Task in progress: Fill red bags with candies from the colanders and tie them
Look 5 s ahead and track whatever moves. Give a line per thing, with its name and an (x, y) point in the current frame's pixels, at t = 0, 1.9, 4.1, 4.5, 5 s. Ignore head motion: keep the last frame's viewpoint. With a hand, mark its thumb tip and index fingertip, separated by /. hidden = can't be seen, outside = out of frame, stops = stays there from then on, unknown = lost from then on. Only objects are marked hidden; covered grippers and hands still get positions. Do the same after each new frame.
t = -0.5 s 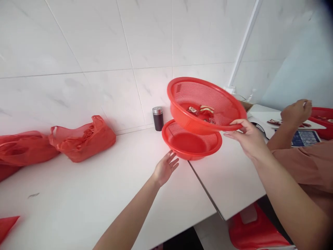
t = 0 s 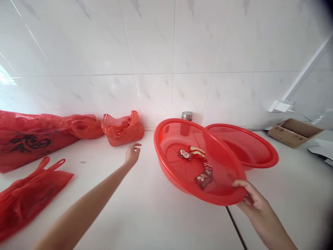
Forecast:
red bag stuffed with bags: (124, 130) (138, 147) (114, 133) stops
bunch of crumpled red bags: (121, 126) (138, 141) hidden (149, 136) (149, 136)
small red plastic bag: hidden hidden (154, 164) (157, 192) (139, 211)
handful of yellow and red candies: (193, 153) (206, 161) stops
right hand: (230, 193)/(232, 185) (138, 155)/(141, 148) (171, 185)/(163, 175) (160, 201)/(151, 191) (156, 214)/(150, 215)

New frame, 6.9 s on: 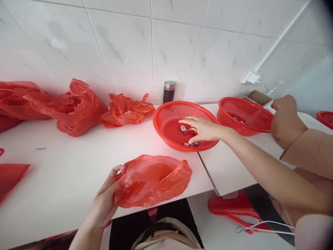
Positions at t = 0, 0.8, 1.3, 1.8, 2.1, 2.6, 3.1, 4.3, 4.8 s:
small red plastic bag: (152, 181) (160, 178) (159, 176) (150, 173) (144, 176) (137, 178) (150, 182) (135, 183) (129, 182)
handful of yellow and red candies: (188, 130) (187, 133) (181, 120) (158, 164) (154, 171) (144, 174) (161, 178) (159, 182) hidden
handful of dark red candies: (193, 144) (193, 144) (193, 144) (193, 144) (193, 144) (193, 144) (186, 143) (137, 183) hidden
left hand: (127, 179)/(123, 172) (136, 175)/(134, 170) (135, 179)/(138, 171) (127, 174)/(128, 162) (117, 173)/(110, 163) (98, 170)/(106, 170) (129, 182)/(126, 164) unknown
right hand: (191, 146)/(180, 125) (187, 147)/(182, 135) (177, 128)/(177, 126) (169, 182)/(153, 166) (179, 174)/(163, 164) (186, 160)/(180, 170) (194, 148)/(185, 130) (179, 204)/(182, 193) (196, 144)/(201, 146)

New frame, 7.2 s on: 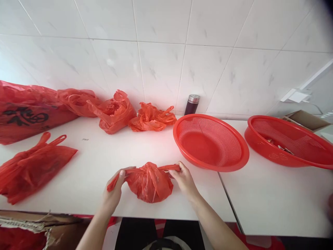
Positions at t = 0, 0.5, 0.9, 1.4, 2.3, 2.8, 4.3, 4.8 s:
red plastic colander: (210, 142) (210, 142) (210, 142) (210, 142) (210, 142) (210, 142) (210, 142) (237, 136)
red plastic colander: (289, 142) (289, 142) (289, 142) (289, 142) (289, 142) (289, 142) hidden (287, 108)
small red plastic bag: (150, 183) (154, 177) (156, 173) (156, 173) (153, 180) (152, 171) (60, 173) (60, 173)
bunch of red and white wrapped candies: (279, 146) (279, 146) (279, 146) (279, 146) (279, 146) (279, 146) (279, 146) (268, 110)
left hand: (124, 170)/(133, 170) (141, 159)/(144, 162) (140, 161)/(145, 160) (141, 162)/(145, 160) (127, 154)/(127, 156) (145, 161)/(144, 161) (167, 156)/(166, 149) (204, 149)/(204, 141)
right hand: (169, 169)/(175, 172) (166, 168)/(168, 167) (170, 165)/(169, 164) (170, 166)/(169, 165) (173, 175)/(184, 185) (183, 171)/(183, 168) unknown

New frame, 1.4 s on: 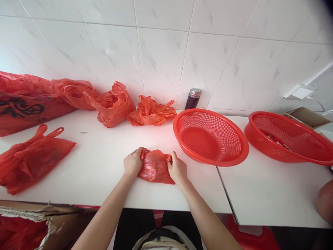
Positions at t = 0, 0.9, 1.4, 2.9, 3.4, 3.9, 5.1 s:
red plastic colander: (210, 137) (210, 137) (210, 137) (210, 137) (238, 131) (272, 127) (272, 127)
red plastic colander: (288, 138) (288, 138) (288, 138) hidden (293, 103) (203, 143) (218, 137)
small red plastic bag: (155, 167) (154, 174) (146, 169) (65, 162) stops
bunch of red and white wrapped candies: (278, 142) (278, 142) (278, 142) (278, 142) (271, 106) (199, 146) (217, 147)
left hand: (140, 155)/(144, 154) (126, 148)/(126, 149) (144, 155)/(143, 155) (167, 150)/(166, 144) (204, 144)/(204, 136) unknown
right hand: (169, 160)/(168, 159) (172, 169)/(183, 179) (183, 165)/(183, 162) unknown

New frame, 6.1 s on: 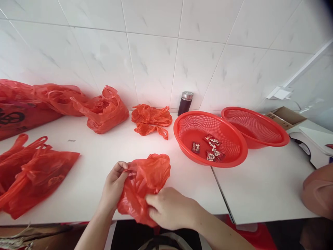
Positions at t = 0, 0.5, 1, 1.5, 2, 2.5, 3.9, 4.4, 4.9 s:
small red plastic bag: (144, 186) (145, 171) (160, 185) (157, 182) (166, 188) (167, 197) (169, 188) (168, 191) (168, 191)
bunch of red and white wrapped candies: (209, 149) (209, 149) (209, 149) (209, 149) (209, 149) (213, 150) (166, 172) (169, 178) (169, 177)
left hand: (133, 171)/(127, 170) (116, 169)/(115, 168) (144, 166)/(144, 159) (132, 188)/(140, 173) (141, 182)/(143, 173) (148, 197)/(138, 174) (142, 172)/(143, 172) (131, 171)/(131, 169) (135, 176)/(134, 170)
right hand: (151, 212)/(150, 214) (166, 186)/(160, 185) (160, 177)/(153, 169) (178, 170)/(172, 160) (195, 142)/(190, 133) (203, 149)/(199, 137) (170, 178)/(166, 165) (183, 187)/(176, 187) (195, 170)/(189, 163)

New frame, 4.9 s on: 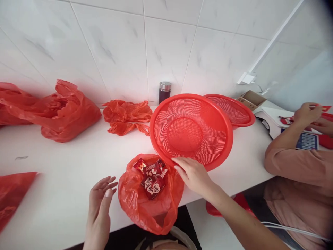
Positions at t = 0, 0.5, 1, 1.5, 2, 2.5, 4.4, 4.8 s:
red plastic colander: (191, 132) (184, 135) stops
small red plastic bag: (150, 193) (153, 192) (153, 184) (149, 183) (148, 182) (146, 182) (122, 200) (92, 221)
left hand: (110, 187)/(110, 179) (141, 192)/(132, 182) (129, 188)/(131, 192) (126, 188)/(123, 196) (126, 192)/(124, 195) (123, 192)/(122, 189) unknown
right hand: (178, 163)/(172, 158) (164, 174)/(157, 170) (166, 174)/(161, 165) (152, 185)/(148, 170) (158, 178)/(158, 175) (170, 173)/(164, 164) (193, 143)/(190, 141) (175, 129)/(169, 110)

